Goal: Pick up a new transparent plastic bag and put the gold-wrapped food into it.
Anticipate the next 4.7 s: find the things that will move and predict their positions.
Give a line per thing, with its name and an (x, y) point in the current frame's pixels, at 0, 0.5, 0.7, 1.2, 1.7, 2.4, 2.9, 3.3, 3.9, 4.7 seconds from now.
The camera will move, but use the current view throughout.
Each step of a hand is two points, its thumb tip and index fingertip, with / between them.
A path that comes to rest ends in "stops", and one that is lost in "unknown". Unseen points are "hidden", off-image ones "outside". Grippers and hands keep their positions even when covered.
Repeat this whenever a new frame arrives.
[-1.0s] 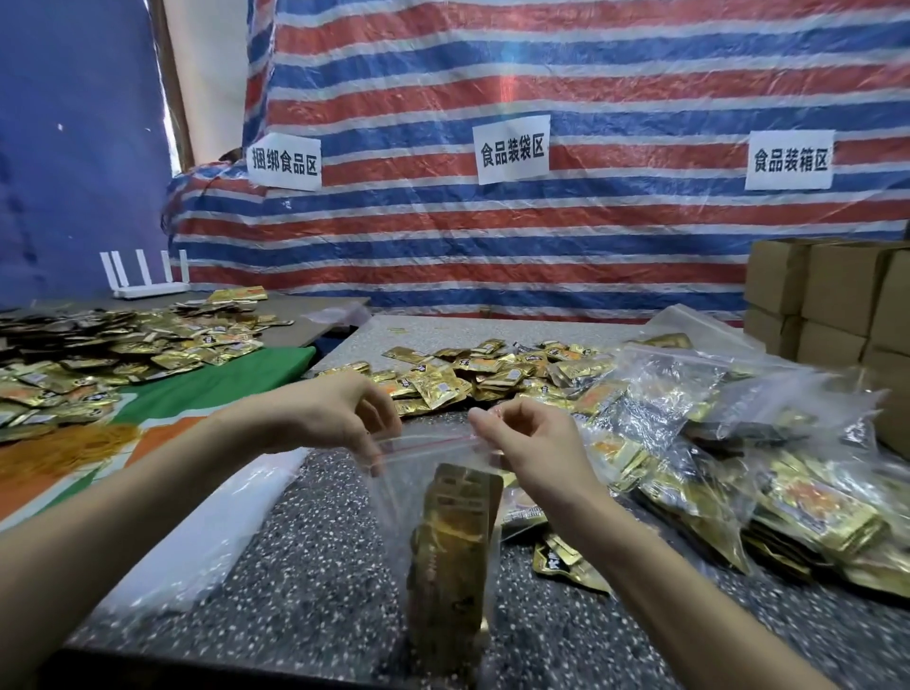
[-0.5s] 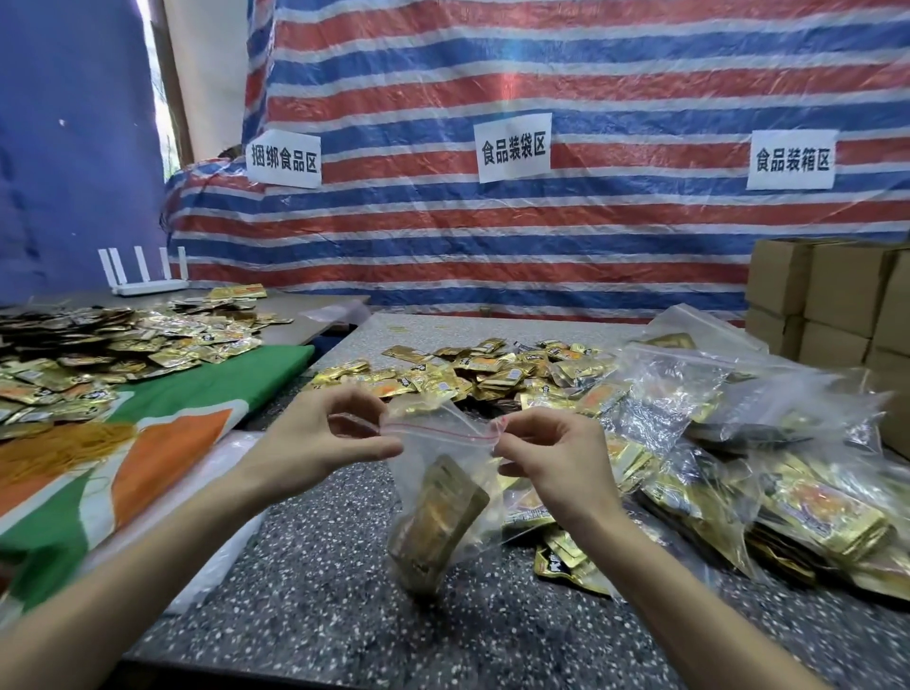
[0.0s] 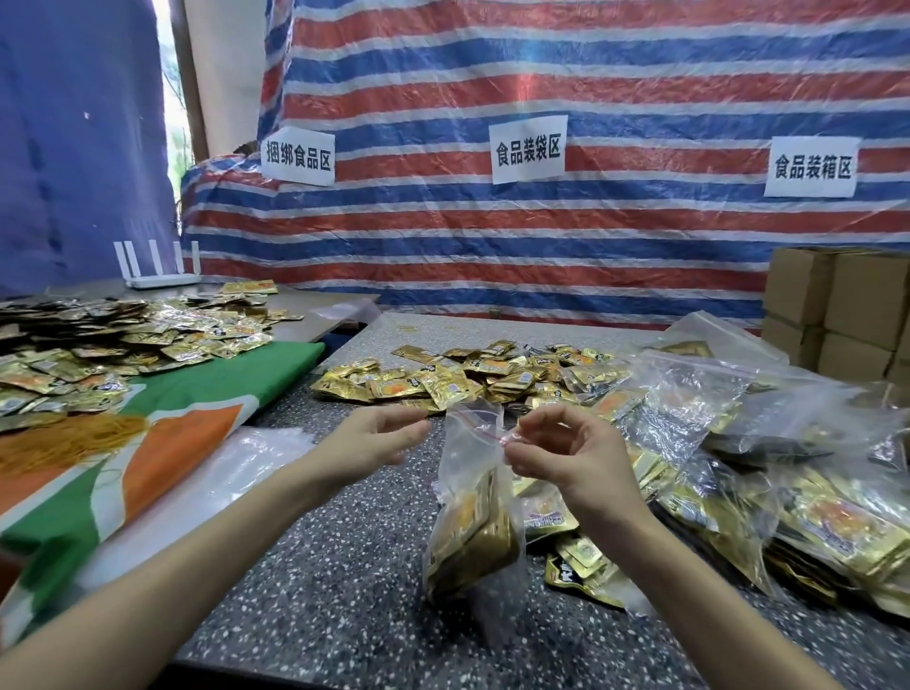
clear zip bag of gold food packets: (475, 515) (469, 505) (463, 483) (462, 500) (460, 510) (461, 516) (463, 515) (465, 511) (461, 505) (397, 476)
left hand: (434, 433)/(433, 410) (416, 399)/(421, 402) (397, 378)/(404, 378) (396, 408)/(396, 379) (413, 413)/(401, 395) (420, 419)/(419, 430) (426, 422)/(428, 430) (425, 411)/(432, 425) (404, 403)/(415, 416) (384, 387)/(390, 398)
right hand: (504, 456)/(520, 432) (541, 454)/(538, 430) (553, 445)/(551, 406) (551, 443)/(550, 420) (412, 408)/(419, 416) (428, 418)/(431, 423) (442, 419)/(438, 422) (450, 418)/(453, 420) (510, 425)/(524, 437) (530, 499)/(543, 466)

